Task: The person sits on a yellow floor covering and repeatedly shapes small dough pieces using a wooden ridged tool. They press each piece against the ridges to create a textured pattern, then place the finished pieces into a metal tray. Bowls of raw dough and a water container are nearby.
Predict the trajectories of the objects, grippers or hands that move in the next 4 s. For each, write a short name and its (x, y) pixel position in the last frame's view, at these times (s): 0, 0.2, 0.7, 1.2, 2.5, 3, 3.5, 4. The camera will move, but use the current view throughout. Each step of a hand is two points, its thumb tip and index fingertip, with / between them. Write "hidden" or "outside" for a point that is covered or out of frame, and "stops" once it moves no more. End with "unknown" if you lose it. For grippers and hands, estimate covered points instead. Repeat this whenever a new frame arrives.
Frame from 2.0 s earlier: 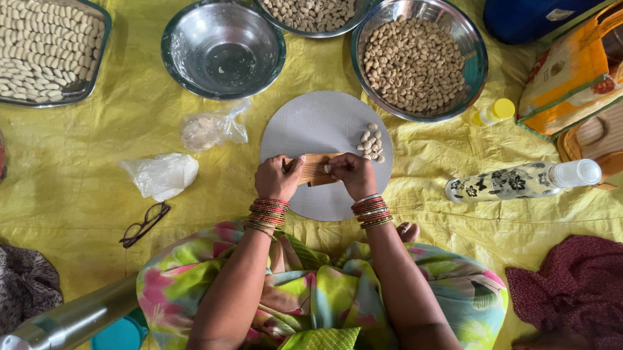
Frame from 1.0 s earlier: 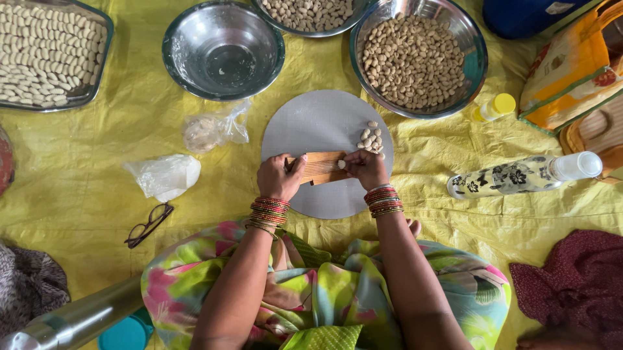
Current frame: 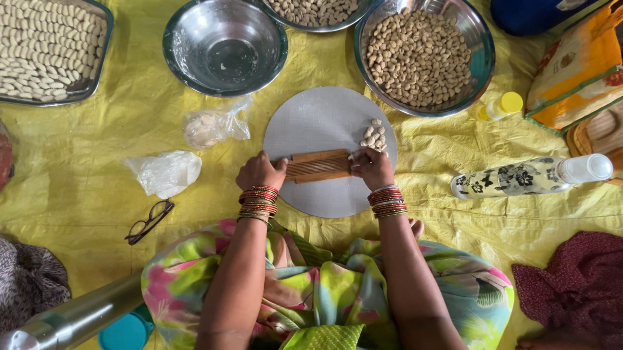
small dough piece: (351, 157) (349, 152) (341, 138) (341, 138) (341, 138) (344, 138) (357, 135) (357, 135)
lump of dough: hidden hidden (305, 160) (320, 171) hidden hidden hidden hidden
left hand: (285, 160)/(266, 164) (287, 151)/(274, 153) (312, 157)/(316, 152) (327, 168)/(333, 170) (327, 169)/(326, 181) (315, 170)/(325, 163) (318, 158)/(320, 172) (314, 151)/(306, 165)
right hand: (359, 159)/(352, 157) (358, 159)/(355, 155) (330, 171)/(330, 158) (327, 175)/(326, 167) (345, 149)/(343, 143) (346, 159)/(341, 142) (354, 158)/(351, 152) (352, 154)/(352, 149)

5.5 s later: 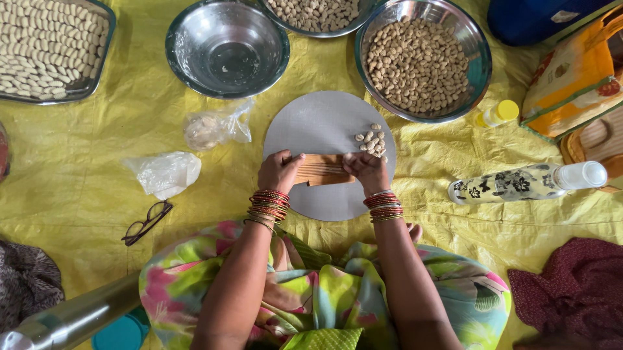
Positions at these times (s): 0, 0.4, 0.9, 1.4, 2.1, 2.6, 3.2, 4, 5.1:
small dough piece: (349, 157) (348, 157) (348, 159) (328, 167) (335, 165) (342, 164) (350, 164) (356, 163) (354, 145)
left hand: (303, 155)/(290, 169) (303, 153)/(291, 169) (304, 153)/(293, 166) (307, 154)/(297, 168) (310, 155)/(294, 169) (309, 155)/(295, 168) (309, 155)/(296, 166) (291, 159)/(272, 168) (319, 167)/(327, 168)
right hand: (359, 152)/(351, 157) (352, 158)/(349, 157) (349, 158)/(346, 153) (331, 167)/(332, 163) (340, 167)/(340, 162) (349, 165)/(348, 161) (357, 165)/(356, 160) (365, 166)/(360, 162) (324, 181)/(317, 161)

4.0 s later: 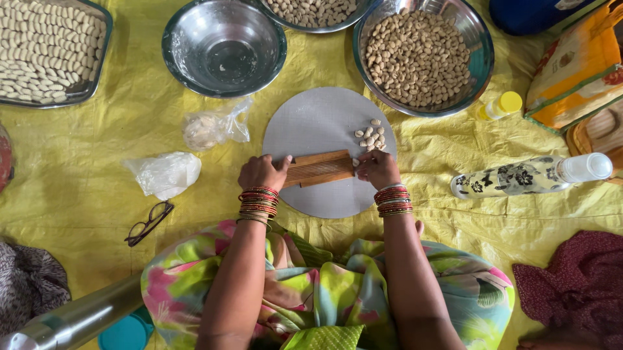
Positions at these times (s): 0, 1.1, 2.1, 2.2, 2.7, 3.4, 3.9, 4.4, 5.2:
small dough piece: (355, 161) (352, 142) stops
small dough piece: hidden hidden hidden hidden (352, 152) (355, 152) (355, 153) (343, 158) (335, 162)
left hand: (289, 158)/(270, 167) (318, 166)/(325, 167) (316, 164)/(321, 171) (316, 165)/(321, 171) (310, 166)/(306, 153) (293, 167)/(300, 169) (288, 160)/(276, 156) (285, 161)/(271, 159) (308, 155)/(290, 165)
right hand: (364, 164)/(359, 160) (322, 179)/(315, 159) (329, 168)/(324, 164) (332, 168)/(326, 164) (356, 151)/(349, 145) (360, 147)/(358, 147) (359, 156)/(359, 144) (346, 159)/(346, 156) (340, 160)/(338, 158)

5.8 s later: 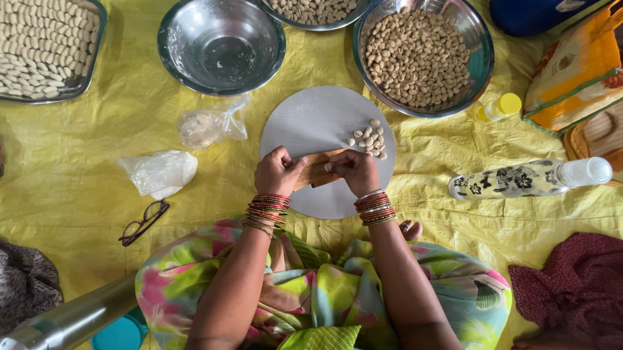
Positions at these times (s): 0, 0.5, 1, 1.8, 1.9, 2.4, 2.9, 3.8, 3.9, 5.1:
small dough piece: (328, 167) (335, 165) (341, 164) (340, 162) (340, 163) (358, 148) stops
left hand: (306, 159)/(287, 168) (306, 159)/(288, 170) (307, 160)/(288, 171) (298, 163)/(280, 170) (297, 165)/(280, 171) (287, 161)/(273, 159) (315, 160)/(318, 140) (324, 163)/(323, 175) (324, 162)/(321, 174) (298, 183)/(274, 158)
right hand: (330, 168)/(332, 162) (340, 165)/(339, 160) (348, 164)/(346, 160) (332, 168)/(345, 161) (334, 168)/(343, 162) (374, 150)/(367, 137) (319, 176)/(314, 160) (334, 168)/(327, 162) (333, 168)/(326, 162) (360, 146)/(356, 146)

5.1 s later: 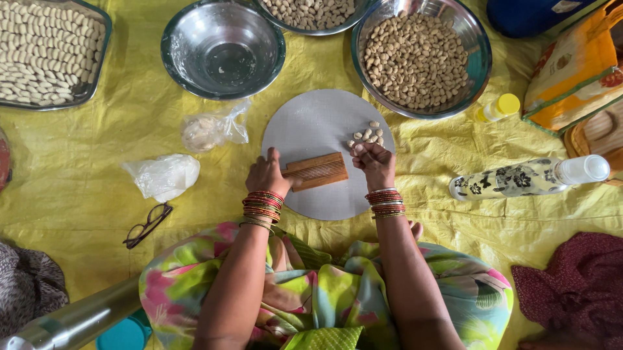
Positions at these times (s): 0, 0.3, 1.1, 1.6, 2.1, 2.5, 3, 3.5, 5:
ridged wooden paddle: (310, 174) (311, 174) (311, 163) (309, 165) (311, 167) (312, 168) (313, 168) (314, 169) (296, 187)
small dough piece: (357, 149) (348, 154) (343, 155) (327, 162) (327, 165) (330, 165) (336, 163) (341, 164) (355, 153)
left hand: (298, 183)/(275, 159) (281, 186)/(275, 161) (297, 153)/(279, 165) (301, 152)/(283, 168) (307, 155)/(287, 168) (306, 157)/(286, 169) (306, 159)/(286, 167) (305, 159)/(285, 169) (313, 164)/(319, 148)
right hand: (360, 146)/(356, 146) (354, 153)/(348, 147) (349, 151)/(343, 150) (330, 164)/(327, 159) (335, 163)/(333, 160) (334, 163)/(334, 160) (343, 162)/(340, 159) (350, 164)/(347, 160) (316, 182)/(313, 162)

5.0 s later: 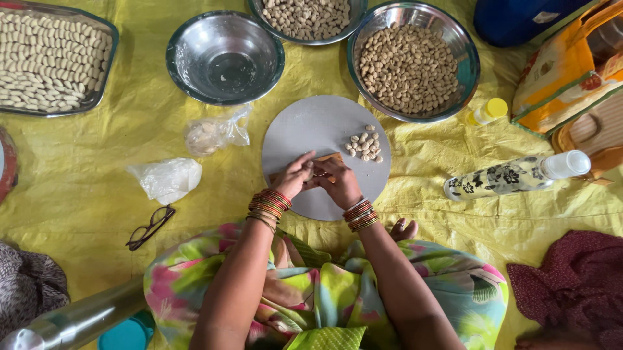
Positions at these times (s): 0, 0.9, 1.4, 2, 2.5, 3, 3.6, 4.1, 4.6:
ridged wooden paddle: (306, 172) (306, 172) (306, 172) (306, 172) (306, 172) (306, 172) (307, 209) (313, 198) (315, 199)
small dough piece: hidden hidden (321, 195) (347, 174) (347, 174) (366, 170) (371, 173) (352, 172) (353, 172)
lump of dough: (308, 171) (314, 198) (314, 197) (309, 185) hidden hidden hidden hidden hidden
left hand: (312, 166)/(318, 151) (315, 185)/(321, 199) (317, 190)/(318, 201) (317, 180)/(317, 181) (332, 189)/(336, 189) (321, 185)/(321, 197) (273, 193)/(270, 188) (284, 194)/(273, 177) (289, 185)/(277, 178)
right hand: (315, 182)/(312, 163) (322, 197)/(320, 191) (325, 196)/(322, 193) (350, 173)/(349, 169) (356, 174)/(349, 167) (371, 172)/(369, 171) (373, 172)/(370, 171) (354, 172)/(351, 170) (357, 171)/(351, 171)

